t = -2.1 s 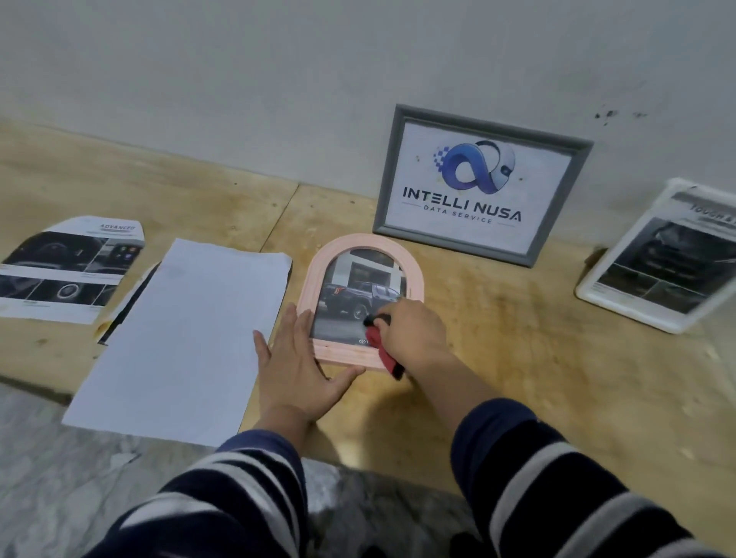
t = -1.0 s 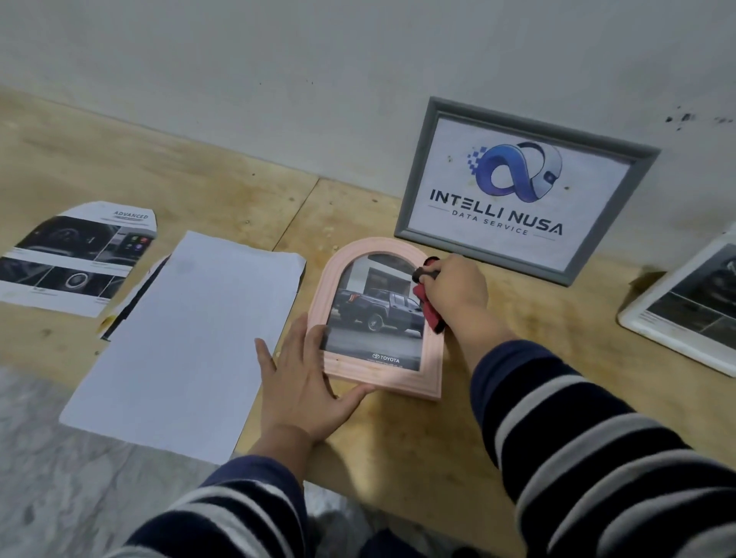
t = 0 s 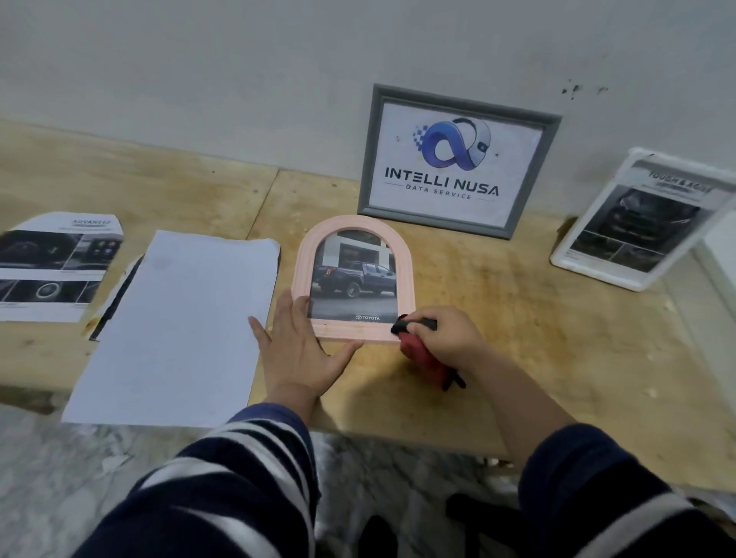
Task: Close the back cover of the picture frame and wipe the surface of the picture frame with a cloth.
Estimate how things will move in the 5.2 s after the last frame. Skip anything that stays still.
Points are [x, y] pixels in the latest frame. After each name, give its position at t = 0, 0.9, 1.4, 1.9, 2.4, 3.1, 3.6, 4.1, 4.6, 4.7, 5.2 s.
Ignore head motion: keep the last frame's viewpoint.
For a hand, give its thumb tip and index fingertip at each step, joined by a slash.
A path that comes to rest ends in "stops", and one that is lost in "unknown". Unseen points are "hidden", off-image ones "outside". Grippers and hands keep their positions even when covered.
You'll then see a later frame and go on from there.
red and black cloth: [423, 354] [331, 334] [376, 356] [375, 342] [325, 335] [393, 356] [326, 338] [426, 341] [437, 361] [440, 345] [460, 255]
left hand: [357, 334]/[305, 297] [285, 291]/[277, 284] [291, 318]/[285, 293] [286, 299]/[291, 294] [284, 296]/[292, 295] [330, 350]/[309, 302] [307, 334]/[290, 293] [309, 334]/[291, 296] [318, 326]/[299, 302] [333, 318]/[298, 290] [362, 320]/[312, 283]
right hand: [412, 322]/[401, 321] [346, 337]/[320, 328] [379, 334]/[374, 305] [390, 346]/[368, 330] [334, 342]/[307, 327] [386, 309]/[372, 314] [325, 330]/[311, 324] [368, 336]/[352, 326] [444, 333]/[431, 317] [447, 316]/[428, 300] [416, 259]/[395, 244]

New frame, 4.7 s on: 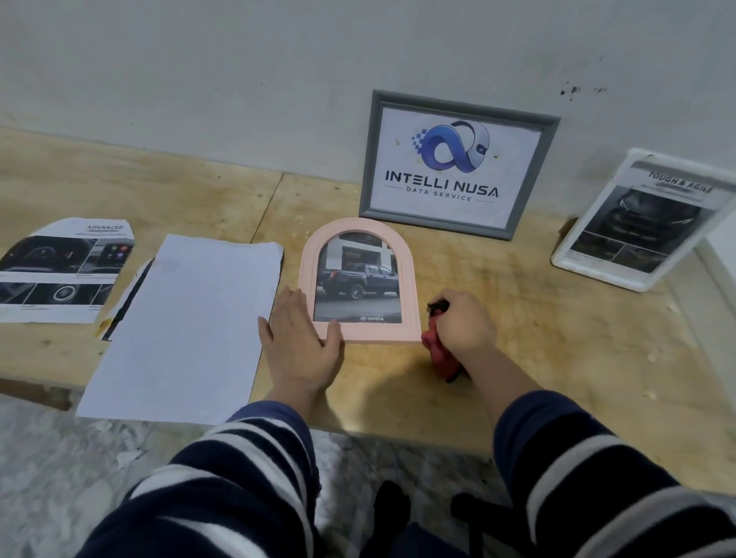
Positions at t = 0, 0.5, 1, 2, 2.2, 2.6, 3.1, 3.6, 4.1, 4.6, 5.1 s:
pink arched picture frame: [358, 281] [359, 281] [358, 282] [360, 282] [357, 285] [359, 293] [359, 293] [361, 290] [361, 289] [360, 283] [355, 236]
red and black cloth: [438, 346] [458, 257] [460, 273] [429, 290] [415, 256] [388, 213] [403, 227] [429, 240] [406, 295] [412, 297] [410, 227]
left hand: [333, 320]/[299, 292] [361, 322]/[313, 285] [373, 327]/[314, 286] [326, 293]/[299, 277] [310, 264]/[293, 250] [323, 244]/[313, 238] [326, 246]/[314, 237] [325, 247]/[313, 238] [324, 244]/[311, 238] [310, 228]/[311, 240] [295, 183]/[310, 201]
right hand: [445, 318]/[426, 301] [415, 261]/[395, 247] [420, 274]/[404, 262] [437, 259]/[418, 253] [422, 227]/[394, 227] [344, 226]/[331, 222] [352, 232]/[349, 218] [388, 239]/[383, 229] [409, 261]/[410, 253] [420, 268]/[417, 251] [413, 190]/[407, 174]

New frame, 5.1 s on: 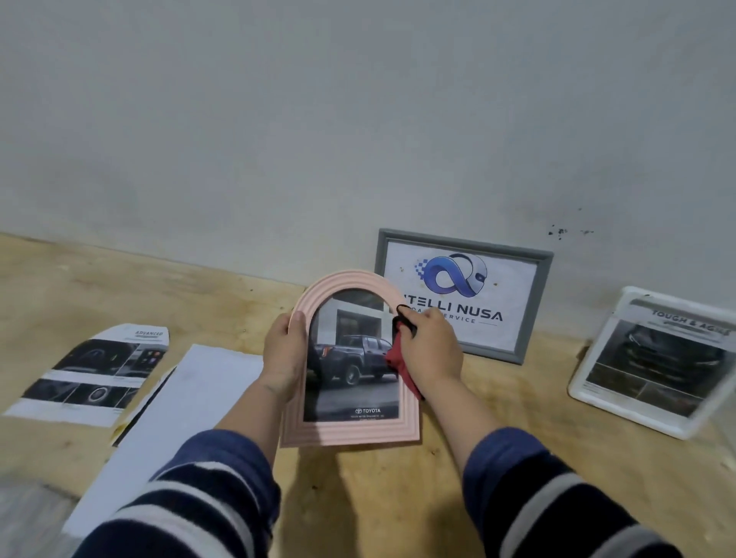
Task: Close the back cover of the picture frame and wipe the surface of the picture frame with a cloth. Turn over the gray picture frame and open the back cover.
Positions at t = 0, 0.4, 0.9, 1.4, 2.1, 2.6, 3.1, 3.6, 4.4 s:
pink arched picture frame: [351, 358] [323, 332] [283, 281] [308, 269] stops
red and black cloth: [400, 354] [356, 319] [333, 345] [326, 324] [301, 327] [308, 348] [326, 359] stops
gray picture frame: [462, 295] [462, 295] [462, 295] [462, 295] [462, 295] [462, 295] [450, 292] [451, 292] [453, 350]
Intelli Nusa logo picture sheet: [461, 297] [461, 297] [461, 297] [461, 297] [461, 297] [461, 297] [449, 294] [451, 293] [450, 356]
left hand: [297, 312]/[309, 326] [264, 285]/[271, 308] [222, 242]/[226, 260] [254, 233]/[262, 244] [263, 235]/[267, 244] [285, 249]/[272, 248] [370, 273]/[362, 271] [379, 283]/[372, 281] [324, 315]/[357, 333]
right hand: [404, 319]/[401, 303] [363, 276]/[356, 259] [341, 310]/[341, 299] [348, 301]/[352, 281] [308, 325]/[317, 310] [320, 336]/[329, 323] [486, 325]/[486, 322] [527, 322]/[535, 306] [603, 379]/[559, 374]

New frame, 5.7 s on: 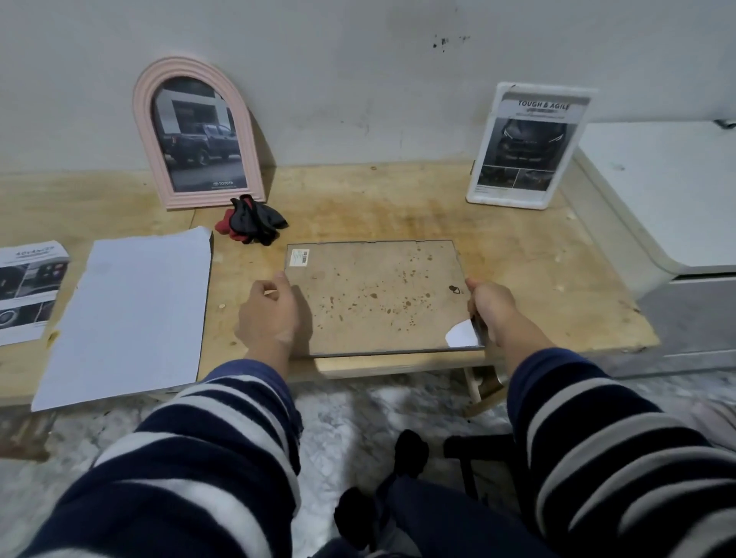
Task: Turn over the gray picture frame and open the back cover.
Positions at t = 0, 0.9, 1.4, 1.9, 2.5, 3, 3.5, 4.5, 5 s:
gray picture frame: [379, 299] [369, 304] [369, 303] [372, 298] [377, 296] [372, 296] [374, 293] [468, 338] [468, 334]
left hand: [275, 273]/[276, 288] [460, 319]/[438, 281] [456, 313]/[449, 284] [455, 315]/[446, 286] [458, 284]/[432, 272] [438, 253]/[409, 231] [435, 256]/[409, 233] [427, 249]/[406, 230] [385, 255]/[362, 235]
right hand: [479, 305]/[457, 286] [475, 326]/[469, 307] [476, 318]/[468, 304] [468, 294]/[470, 283] [466, 272]/[451, 254] [461, 273]/[447, 251] [459, 276]/[448, 256] [463, 268]/[447, 255] [442, 265]/[439, 254]

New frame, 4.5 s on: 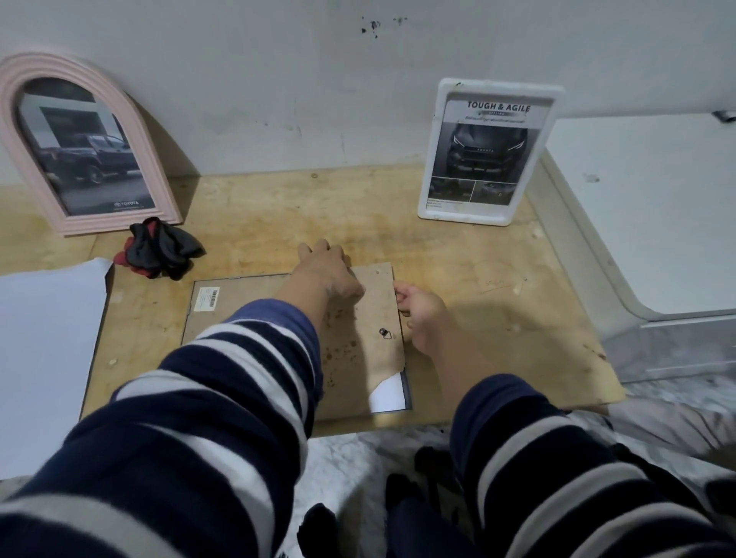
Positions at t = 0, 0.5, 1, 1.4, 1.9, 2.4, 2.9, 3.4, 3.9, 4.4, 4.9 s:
gray picture frame: [405, 391] [405, 386] [406, 386] [407, 387] [406, 388] [405, 388] [183, 303] [184, 308] [178, 312] hidden hidden
brown speckled back cover: [322, 342] [297, 347] [294, 344] [297, 345] [301, 346] [297, 345] [299, 350] [298, 350] [295, 348] [302, 344] [309, 344]
left hand: [361, 284]/[340, 257] [308, 294]/[285, 267] [322, 294]/[292, 266] [321, 298]/[303, 267] [322, 297]/[302, 266] [259, 291]/[234, 266] [280, 298]/[253, 277] [292, 316]/[273, 276] [275, 278]/[260, 267] [218, 272]/[230, 280] [236, 280]/[226, 292]
right hand: [404, 304]/[388, 287] [383, 299]/[383, 282] [386, 298]/[389, 283] [385, 299]/[389, 283] [350, 272]/[331, 258] [358, 273]/[323, 267] [301, 271]/[322, 269] [305, 273]/[326, 270] [311, 267]/[325, 267] [304, 269]/[331, 255] [293, 270]/[330, 264]

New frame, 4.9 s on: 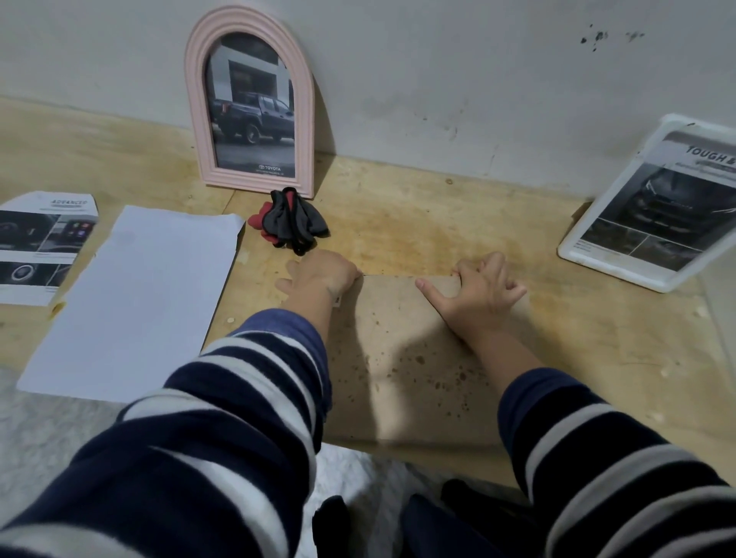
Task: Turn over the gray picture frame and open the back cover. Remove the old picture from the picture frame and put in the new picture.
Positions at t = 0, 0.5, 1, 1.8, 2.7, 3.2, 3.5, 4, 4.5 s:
brown speckled back cover: [414, 359] [414, 356] [408, 351] [551, 363] [640, 434] [636, 440] [655, 443] stops
Intelli Nusa logo picture sheet: [500, 447] [500, 447] [500, 447] [500, 447] [500, 447] [500, 447] [500, 447] [409, 370] [400, 362]
left hand: [356, 272]/[339, 279] [346, 253]/[342, 260] [305, 268]/[314, 288] [444, 283]/[435, 296] [614, 415]/[602, 416] [602, 415]/[587, 393] [496, 371]/[488, 352] [361, 367]/[335, 346] [370, 386]/[336, 339]
right hand: [422, 279]/[454, 282] [419, 275]/[453, 275] [457, 261]/[464, 265] [731, 438]/[713, 417] outside outside [624, 473]/[679, 443] [510, 409]/[527, 414] [482, 398]/[519, 413]

